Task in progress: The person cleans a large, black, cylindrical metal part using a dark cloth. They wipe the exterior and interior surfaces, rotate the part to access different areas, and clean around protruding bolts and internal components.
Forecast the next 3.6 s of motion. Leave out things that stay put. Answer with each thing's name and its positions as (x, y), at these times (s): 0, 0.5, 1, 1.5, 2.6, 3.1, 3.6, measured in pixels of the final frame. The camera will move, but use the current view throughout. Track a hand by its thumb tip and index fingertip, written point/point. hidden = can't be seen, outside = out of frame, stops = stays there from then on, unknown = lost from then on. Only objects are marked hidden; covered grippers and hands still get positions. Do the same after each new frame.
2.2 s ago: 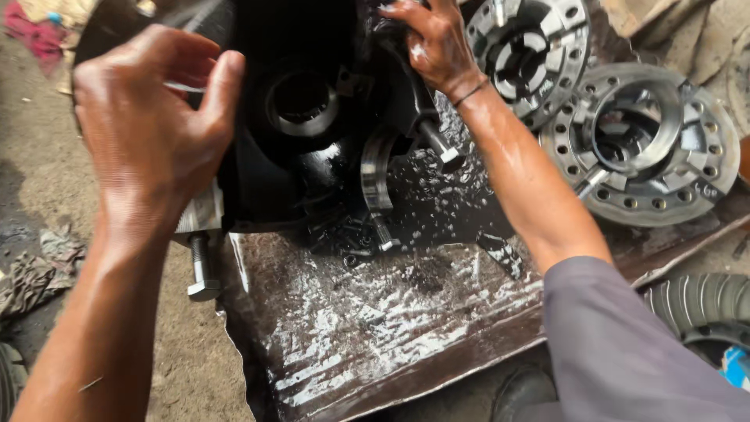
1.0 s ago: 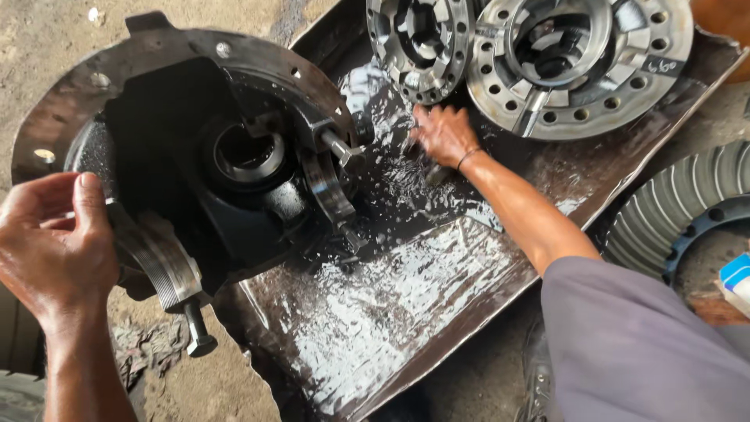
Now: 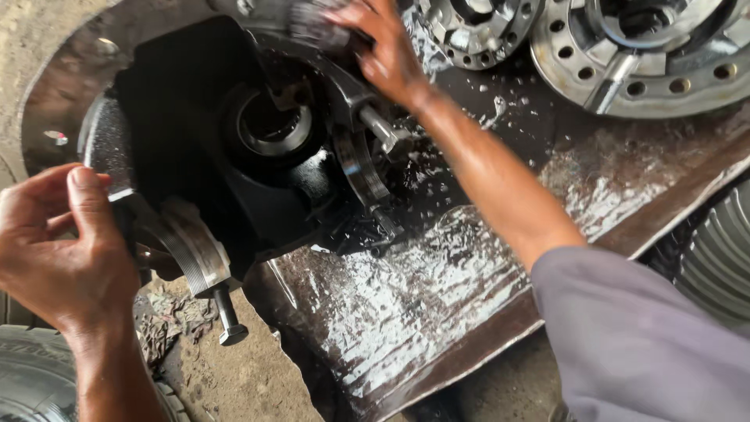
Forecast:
large black metal differential housing: (211, 135) (214, 179) (220, 176) (222, 138) hidden (213, 155) (220, 161)
dark maroon cloth: (322, 26) (395, 158) (494, 137) (428, 109) (502, 136) stops
small dark scraping piece: hidden hidden hidden hidden hidden (444, 156) (440, 114)
left hand: (82, 180)/(86, 175) (84, 194)/(83, 195) (78, 200)/(85, 198) (51, 195)/(86, 190) unknown
right hand: (344, 37)/(329, 13) (419, 160)/(401, 146) (472, 147)/(448, 125) (426, 110)/(422, 89) (494, 211)/(499, 186) (436, 134)/(434, 122) (425, 133)/(440, 100)

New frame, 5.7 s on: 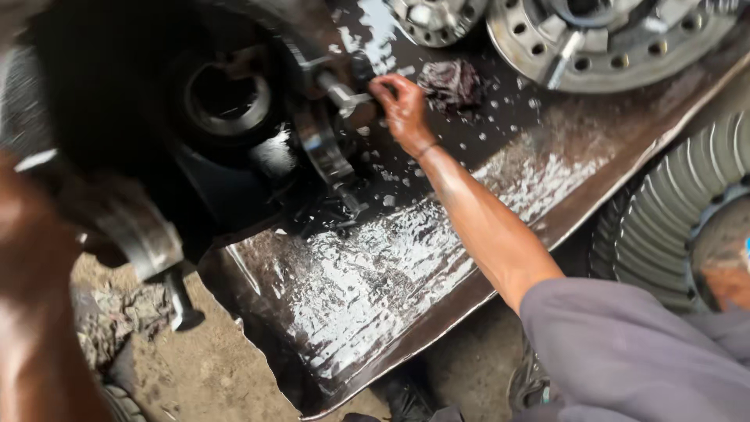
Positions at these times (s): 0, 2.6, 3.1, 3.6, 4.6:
large black metal differential housing: hidden hidden hidden (173, 85) (166, 71)
small dark scraping piece: hidden (352, 84) (356, 73) (342, 50) outside
right hand: (373, 87)/(373, 88) (364, 80)/(352, 74) (356, 73)/(356, 73) (348, 51)/(359, 35) outside

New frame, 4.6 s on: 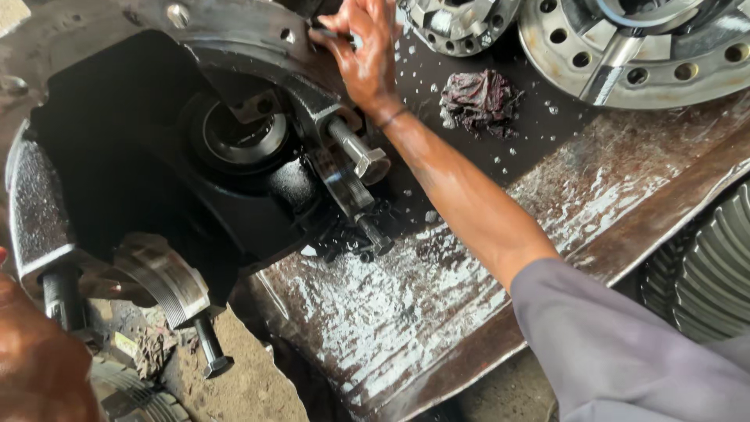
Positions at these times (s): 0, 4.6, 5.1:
small dark scraping piece: (326, 32) (382, 122) hidden
right hand: (326, 41)/(341, 36) (402, 120)/(394, 112) (394, 146)/(388, 131)

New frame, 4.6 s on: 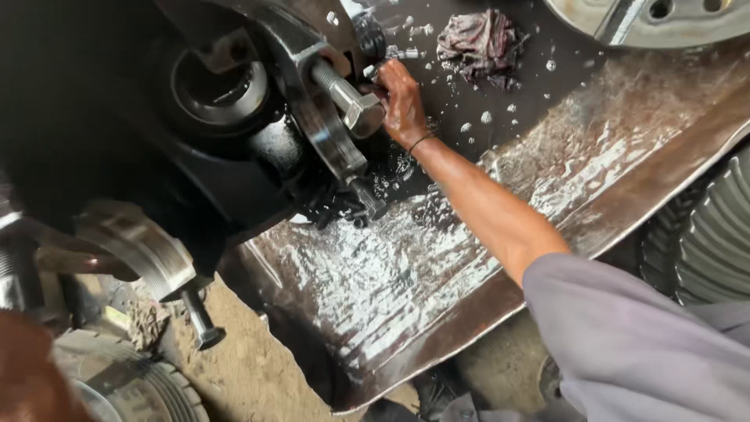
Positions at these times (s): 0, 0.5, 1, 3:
right hand: (394, 82)/(385, 72) (385, 111)/(379, 95) (377, 125)/(370, 106) (361, 118)/(359, 103)

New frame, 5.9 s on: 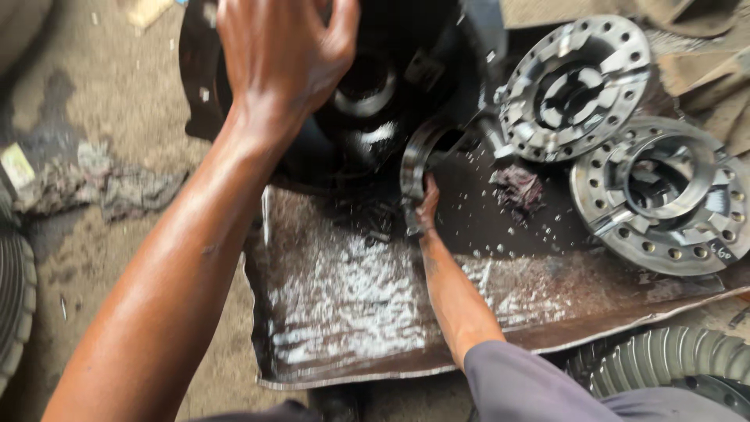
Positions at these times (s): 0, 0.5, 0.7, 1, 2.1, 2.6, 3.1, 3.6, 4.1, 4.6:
large black metal differential housing: (357, 76) (365, 77) (362, 79) (373, 73) (352, 76) (319, 84) (286, 92) (287, 83) (299, 109) (334, 92)
left hand: outside/(315, 17) (341, 3)/outside (343, 6)/outside (345, 8)/outside outside unknown
right hand: (412, 186)/(413, 174) (409, 193)/(418, 173) (410, 190)/(417, 172) (408, 191)/(422, 171) (482, 186)/(488, 194) (433, 148)/(431, 147) (463, 193)/(468, 181) (501, 195)/(492, 181) (502, 199)/(450, 190) outside

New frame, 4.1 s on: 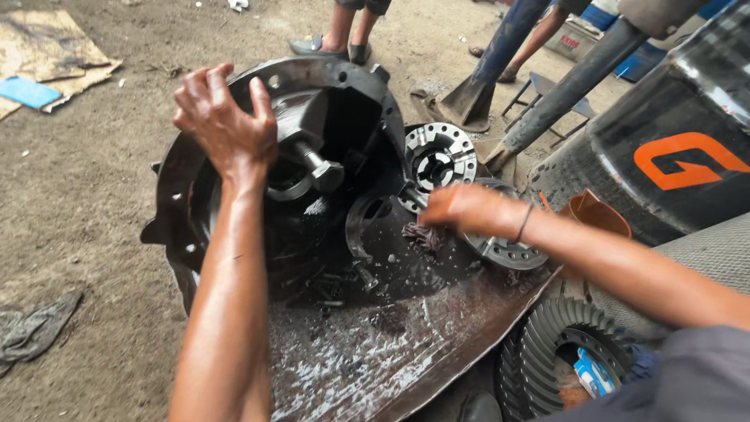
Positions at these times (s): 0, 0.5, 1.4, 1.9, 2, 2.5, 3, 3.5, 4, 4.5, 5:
large black metal differential housing: (293, 182) (307, 169) (309, 149) (304, 154) (303, 155) (305, 153) (306, 155) (299, 147) (298, 157) (297, 150) (300, 148)
small dark scraping piece: hidden (398, 82) (343, 55) (331, 41) (381, 52) (375, 65) (351, 52) (299, 48) (328, 56) (359, 61) (361, 51)
left hand: (258, 83)/(232, 71) (250, 102)/(211, 93) (252, 100)/(219, 96) (255, 100)/(221, 98) (252, 100)/(216, 97) (255, 98)/(221, 94) (258, 100)/(221, 94) (252, 100)/(216, 97) (250, 100)/(212, 97) (246, 98)/(208, 96) (248, 98)/(206, 95)
right hand: (453, 216)/(420, 220) (410, 86)/(408, 80) (363, 56)/(368, 63) (339, 43)/(350, 46) (372, 46)/(384, 53) (374, 63)/(379, 66) (347, 41)/(356, 46) (320, 48)/(334, 54) (333, 47)/(345, 54) (363, 49)/(359, 54) (362, 43)/(366, 46)

